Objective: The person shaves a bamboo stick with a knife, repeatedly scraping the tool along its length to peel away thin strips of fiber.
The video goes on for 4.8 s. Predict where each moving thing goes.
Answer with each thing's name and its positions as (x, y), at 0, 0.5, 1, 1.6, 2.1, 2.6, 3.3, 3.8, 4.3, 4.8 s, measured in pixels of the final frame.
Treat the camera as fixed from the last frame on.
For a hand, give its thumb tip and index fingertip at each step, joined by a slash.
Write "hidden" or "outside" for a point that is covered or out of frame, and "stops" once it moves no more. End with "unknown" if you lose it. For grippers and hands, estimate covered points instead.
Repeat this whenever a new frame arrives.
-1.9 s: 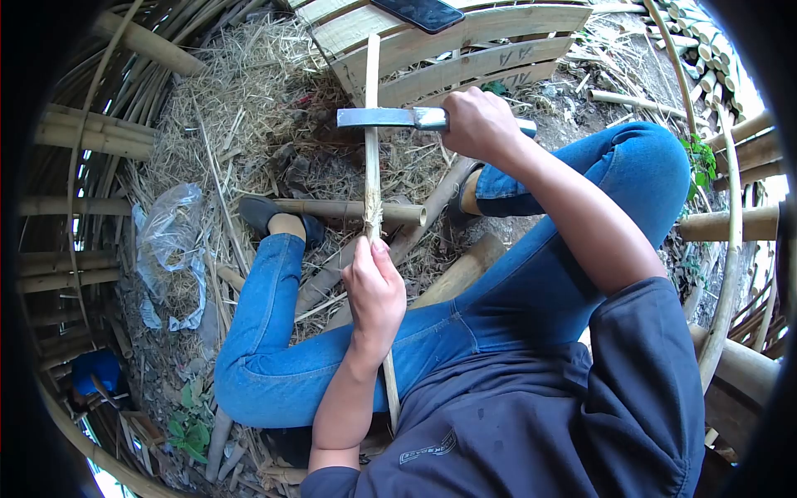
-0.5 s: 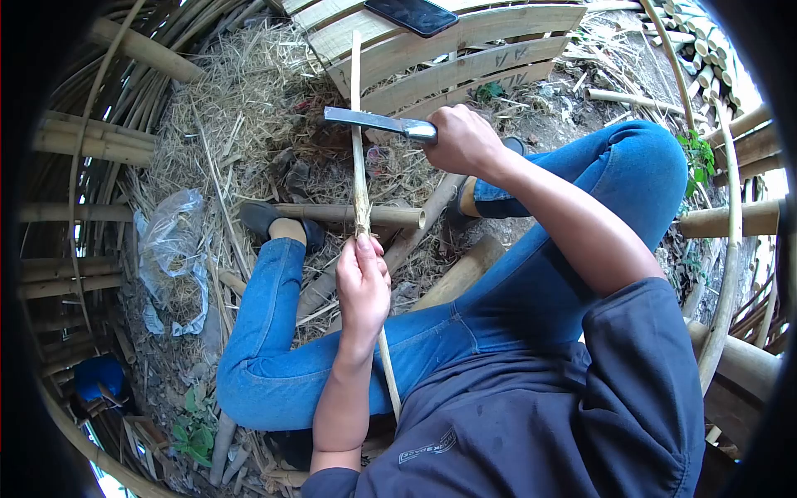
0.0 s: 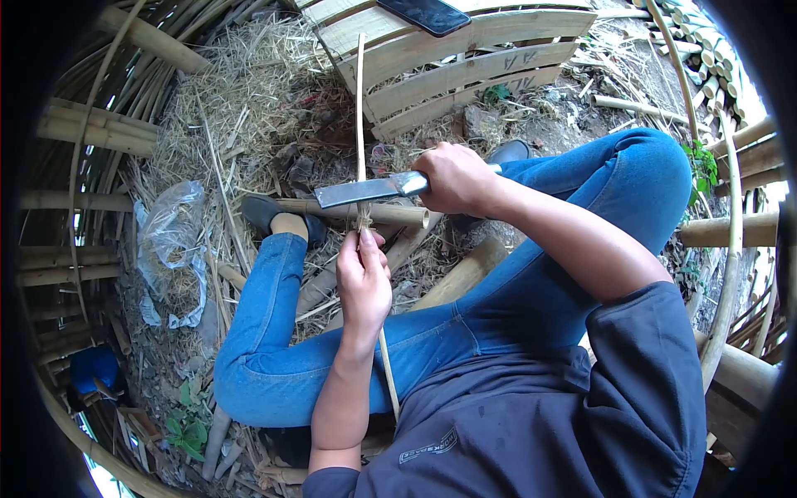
square-tipped steel knife: (401, 186) (400, 186) (411, 144) (397, 189) (401, 169) (399, 158) (402, 183) (403, 181) (410, 149) (396, 186)
right hand: (429, 189)/(428, 185) (434, 189)/(433, 182) (444, 154)/(439, 150) (429, 194)/(429, 186) (436, 169)/(436, 163) (413, 175)/(425, 165) (435, 187)/(433, 179) (435, 182)/(434, 173) (440, 158)/(433, 152) (426, 188)/(424, 179)

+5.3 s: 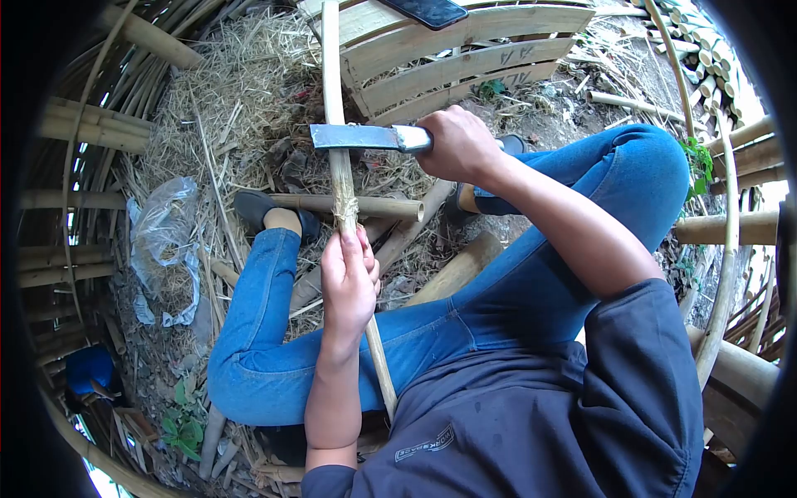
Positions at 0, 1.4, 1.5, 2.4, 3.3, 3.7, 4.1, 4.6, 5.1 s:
long bamboo stick: (345, 208) (361, 206) (360, 205) (354, 205) (355, 206) (387, 208) (395, 207) (366, 203) (377, 202)
square-tipped steel knife: (400, 138) (413, 120) (407, 125) (424, 100) (395, 151) (396, 148) (399, 145) stops
left hand: (344, 225)/(365, 240) (359, 228)/(378, 248) (356, 225)/(377, 244) (352, 219)/(372, 236) (331, 222)/(375, 230) (400, 262)/(399, 254) (406, 294)/(403, 284) (377, 228)/(386, 254) (366, 224)/(387, 251)
right hand: (425, 149)/(427, 142) (444, 130)/(440, 123) (434, 137)/(430, 131) (440, 119)/(438, 112) (423, 156)/(425, 147) (425, 155)/(426, 146) (431, 153)/(430, 142) stops

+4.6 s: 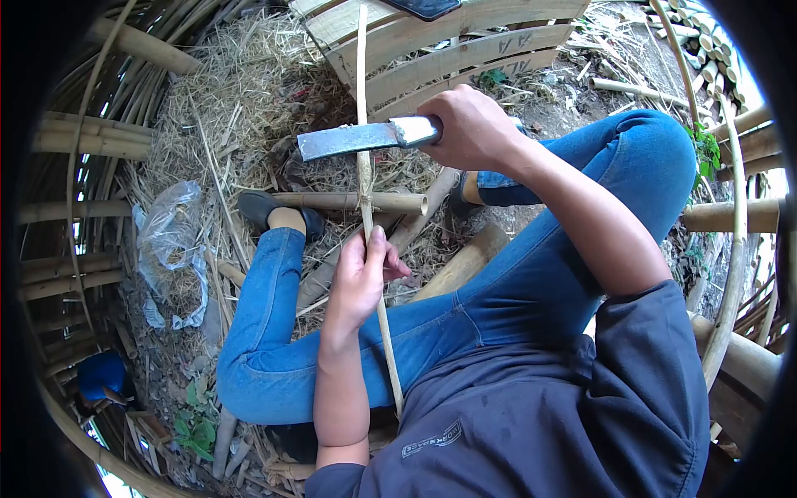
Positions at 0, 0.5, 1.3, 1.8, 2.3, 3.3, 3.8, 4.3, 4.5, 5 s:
long bamboo stick: (365, 199) (375, 198) (365, 201) (366, 200) (368, 202) (368, 203) (370, 201) (369, 199) (353, 197) (351, 208)
square-tipped steel knife: (398, 133) (398, 138) (397, 161) (395, 162) (407, 133) (399, 148) (406, 122) (425, 76) (397, 109) (386, 156)
left hand: (377, 224)/(388, 250) (366, 220)/(388, 247) (374, 227)/(379, 249) (374, 225)/(379, 245) (377, 229)/(380, 252) (373, 226)/(389, 250) (376, 233)/(391, 255) (369, 233)/(386, 258) (351, 226)/(375, 242) (345, 228)/(369, 253)
right hand: (427, 142)/(430, 131) (426, 145)/(428, 134) (432, 167)/(432, 159) (432, 169)/(433, 161) (441, 146)/(445, 138) (436, 152)/(438, 146) (443, 128)/(446, 119) (449, 95)/(457, 93) (412, 131)/(429, 129) (428, 160)/(427, 152)

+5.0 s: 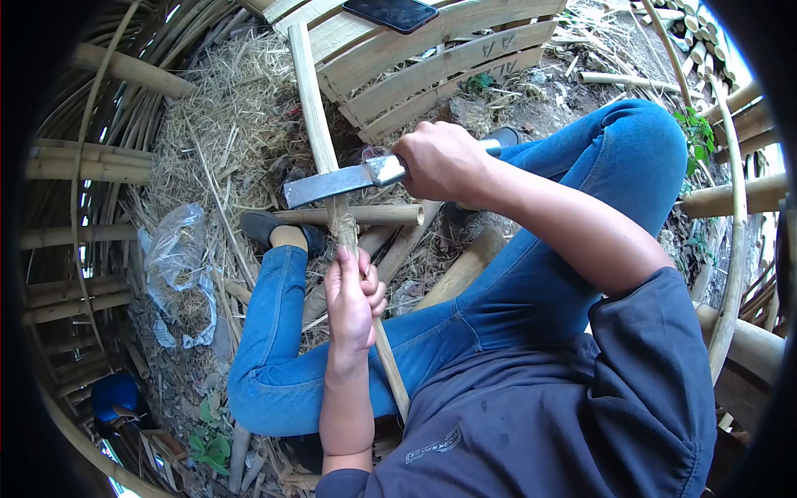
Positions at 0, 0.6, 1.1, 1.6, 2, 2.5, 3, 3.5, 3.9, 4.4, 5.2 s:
long bamboo stick: (342, 225) (375, 220) (351, 222) (351, 223) (371, 216) (352, 225) (346, 226) (386, 230) (400, 234) (360, 230) (355, 231)
square-tipped steel knife: (375, 172) (404, 94) (376, 170) (377, 174) (397, 112) (385, 143) (379, 177) (398, 111) (414, 80) (380, 154) (381, 186)
left hand: (339, 245)/(363, 268) (371, 246)/(390, 274) (345, 241)/(366, 268) (345, 242)/(363, 276) (365, 240)/(384, 272) (348, 239)/(368, 250) (341, 248)/(366, 267) (381, 253)/(401, 275) (393, 263)/(412, 287) (355, 247)/(377, 265) (355, 250)/(378, 269)
right hand: (416, 172)/(414, 165) (436, 106)/(439, 101) (414, 172)/(414, 164) (415, 164)/(418, 159) (433, 125)/(439, 117) (424, 150)/(425, 143) (417, 176)/(418, 170) (435, 122)/(439, 116) (449, 96)/(452, 90) (415, 159)/(416, 154) (422, 175)/(422, 169)

